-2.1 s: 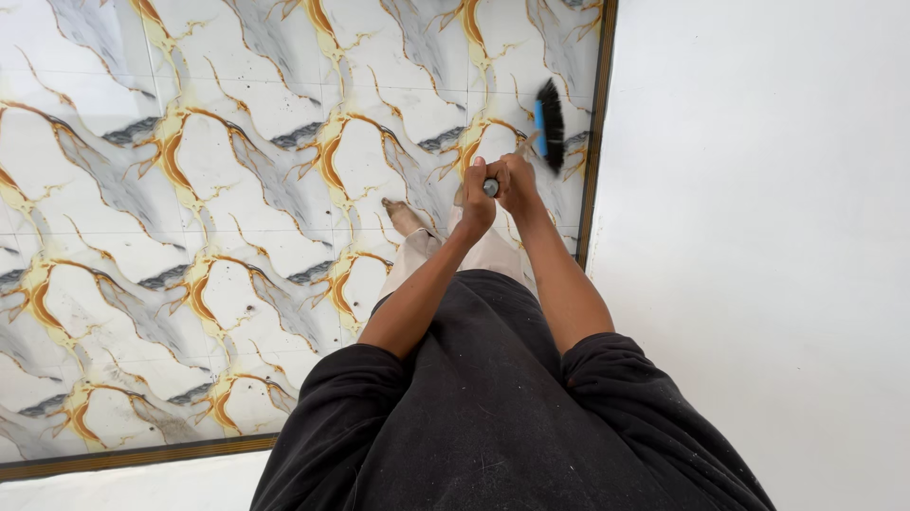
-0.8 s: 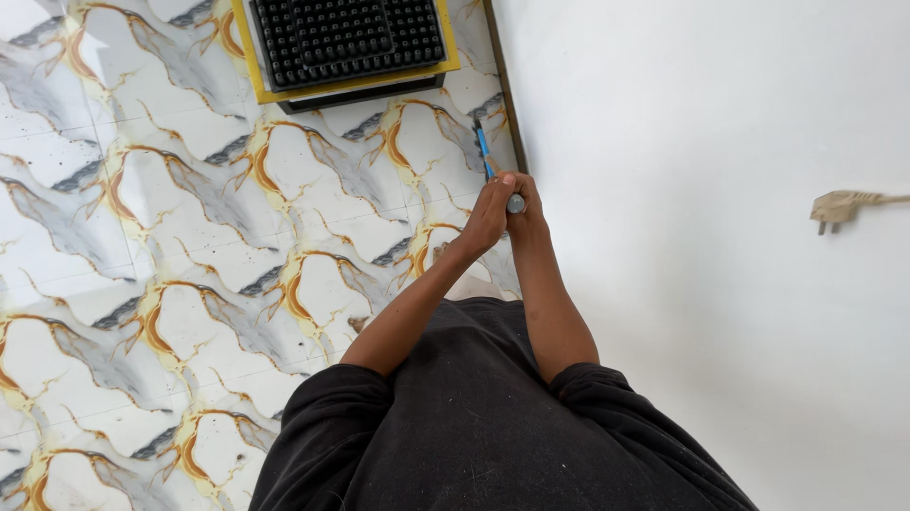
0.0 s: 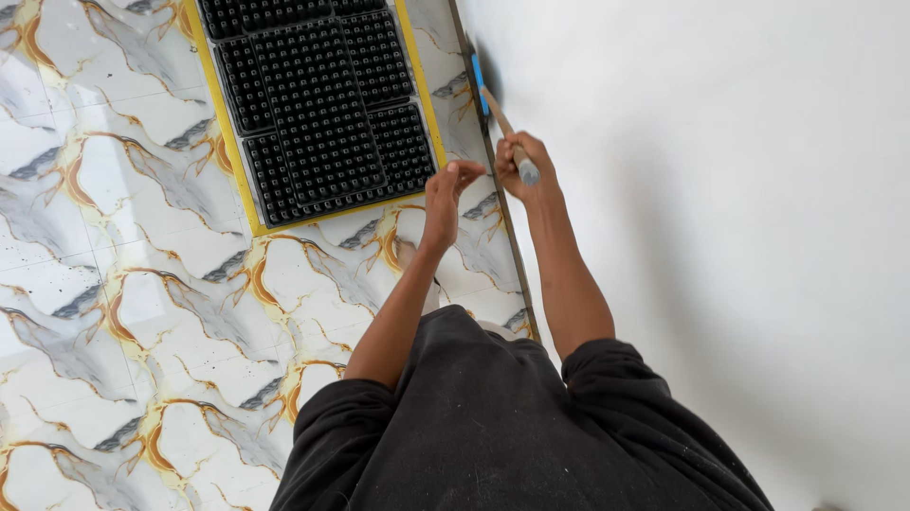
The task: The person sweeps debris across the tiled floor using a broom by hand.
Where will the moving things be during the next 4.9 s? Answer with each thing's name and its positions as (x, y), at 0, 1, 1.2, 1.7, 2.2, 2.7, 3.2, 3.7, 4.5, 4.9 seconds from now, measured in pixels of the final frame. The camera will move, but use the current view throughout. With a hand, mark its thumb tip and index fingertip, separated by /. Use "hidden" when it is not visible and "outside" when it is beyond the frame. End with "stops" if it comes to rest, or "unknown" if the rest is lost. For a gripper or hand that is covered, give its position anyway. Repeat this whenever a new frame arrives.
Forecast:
blue broom with black bristles and wooden handle: (499, 118) outside outside outside (474, 102) (512, 221) (511, 351) (473, 434) (500, 363) (472, 345)
left hand: (452, 162)/(481, 170) outside outside outside (410, 123)/(433, 121) (466, 286)/(486, 282) (475, 407)/(494, 402) outside (518, 441)/(492, 405) (471, 403)/(478, 409)
right hand: (506, 131)/(510, 138) outside outside outside (512, 166)/(510, 157) (551, 285)/(550, 271) (549, 424)/(546, 408) (483, 436)/(486, 447) (489, 386)/(484, 390) (460, 364)/(463, 368)

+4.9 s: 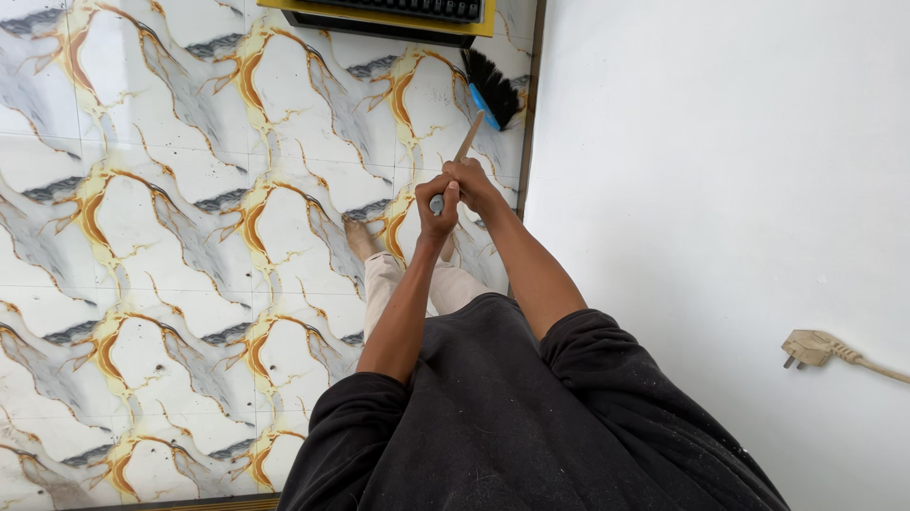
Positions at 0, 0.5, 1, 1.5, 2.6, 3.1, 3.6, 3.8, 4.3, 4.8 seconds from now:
blue broom with black bristles and wooden handle: (471, 135) (310, 132) (351, 98) (339, 102) outside (224, 248) (460, 240) (431, 197) (286, 126) (441, 292)
left hand: (453, 181)/(457, 193) (365, 154)/(361, 174) (351, 132)/(350, 153) (302, 90)/(305, 95) (17, 2)/(17, 3) (312, 282)/(288, 258) (539, 256)/(511, 244) (523, 236)/(498, 222) (463, 218)/(436, 205) (481, 218)/(436, 223)
right hand: (446, 169)/(448, 175) (364, 150)/(359, 158) (354, 145)/(368, 149) (331, 119)/(337, 122) (88, 66)/(93, 68) (234, 202)/(236, 193) (433, 199)/(436, 197) (417, 161)/(413, 156) (309, 118)/(312, 118) (427, 256)/(431, 251)

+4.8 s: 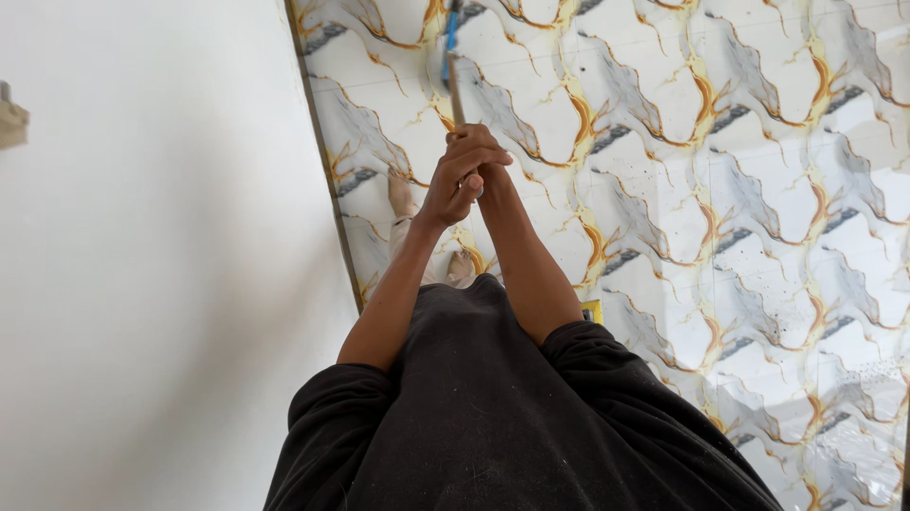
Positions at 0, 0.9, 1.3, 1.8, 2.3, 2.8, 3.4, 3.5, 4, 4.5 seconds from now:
blue broom with black bristles and wooden handle: (455, 94) (550, 66) outside outside outside outside outside outside outside outside
left hand: (475, 181)/(499, 166) (516, 27)/(508, 85) outside outside outside outside outside outside outside outside
right hand: (457, 131)/(454, 137) (512, 120)/(515, 130) (510, 31)/(524, 33) outside outside outside outside outside outside outside

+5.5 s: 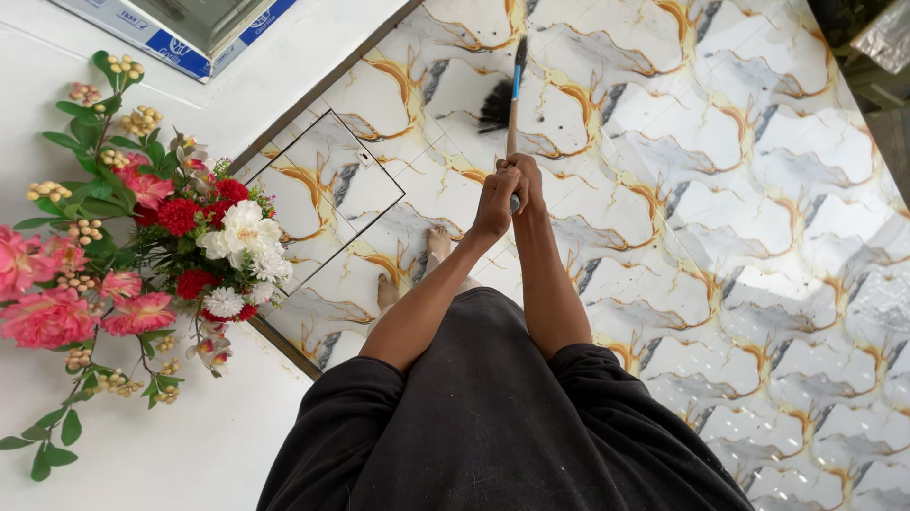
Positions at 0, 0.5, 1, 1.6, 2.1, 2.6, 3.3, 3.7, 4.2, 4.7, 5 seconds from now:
blue broom with black bristles and wooden handle: (512, 128) (394, 218) (456, 272) (525, 212) (329, 225) (473, 221) (548, 130) (559, 129) (689, 93) (687, 256) (541, 344)
left hand: (514, 168)/(513, 206) (484, 290)/(478, 317) (493, 317)/(487, 341) (325, 218)/(352, 209) (248, 238)/(277, 231) (471, 316)/(474, 267) (581, 121)/(546, 147) (623, 68)/(584, 95) (728, 51)/(673, 66) (760, 240)/(700, 230) (612, 330)/(584, 311)
right hand: (499, 166)/(508, 176) (443, 238)/(443, 249) (477, 273)/(472, 282) (503, 229)/(501, 234) (367, 223)/(363, 230) (465, 206)/(460, 204) (588, 221)/(577, 206) (602, 254)/(598, 239) (576, 192)/(575, 179) (611, 276)/(591, 251) (552, 314)/(540, 302)

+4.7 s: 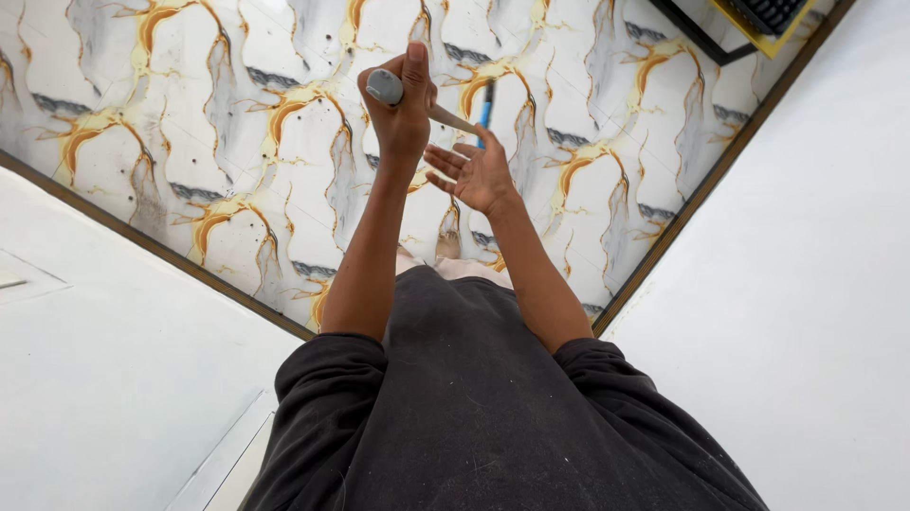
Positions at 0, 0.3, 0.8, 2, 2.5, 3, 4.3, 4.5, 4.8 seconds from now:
blue broom with black bristles and wooden handle: (449, 119) (563, 172) (388, 40) (545, 48) outside outside outside outside outside
left hand: (414, 51)/(417, 104) (541, 140)/(524, 168) (452, 47)/(435, 70) outside outside outside outside outside outside
right hand: (479, 128)/(455, 147) (527, 141)/(516, 152) (431, 72)/(420, 83) (504, 45)/(510, 45) outside outside outside outside outside

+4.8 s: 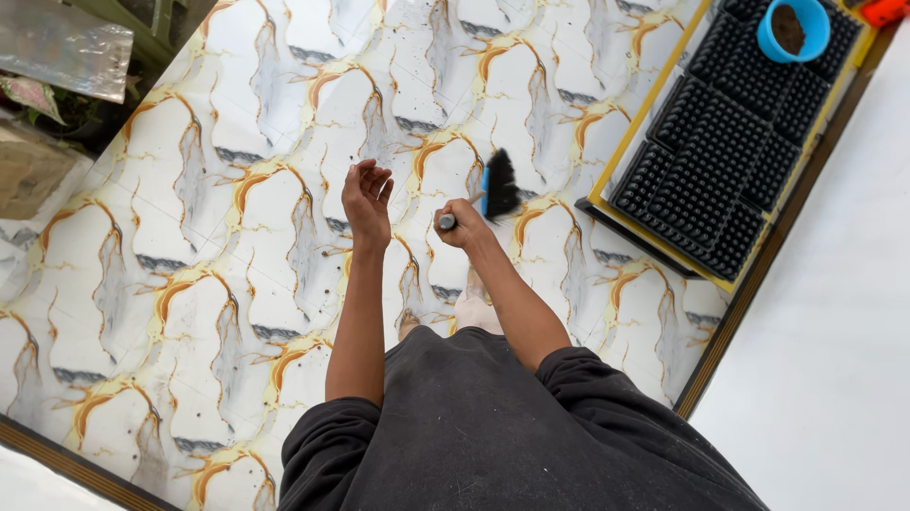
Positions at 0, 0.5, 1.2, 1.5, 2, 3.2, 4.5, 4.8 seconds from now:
blue broom with black bristles and wooden handle: (475, 200) (486, 86) (544, 73) outside outside outside outside outside
left hand: (352, 169)/(371, 165) (400, 124)/(415, 121) (415, 7)/(428, 5) outside outside outside outside outside
right hand: (443, 211)/(450, 210) (537, 125)/(528, 123) (509, 85)/(512, 86) (452, 3)/(458, 5) outside outside outside outside

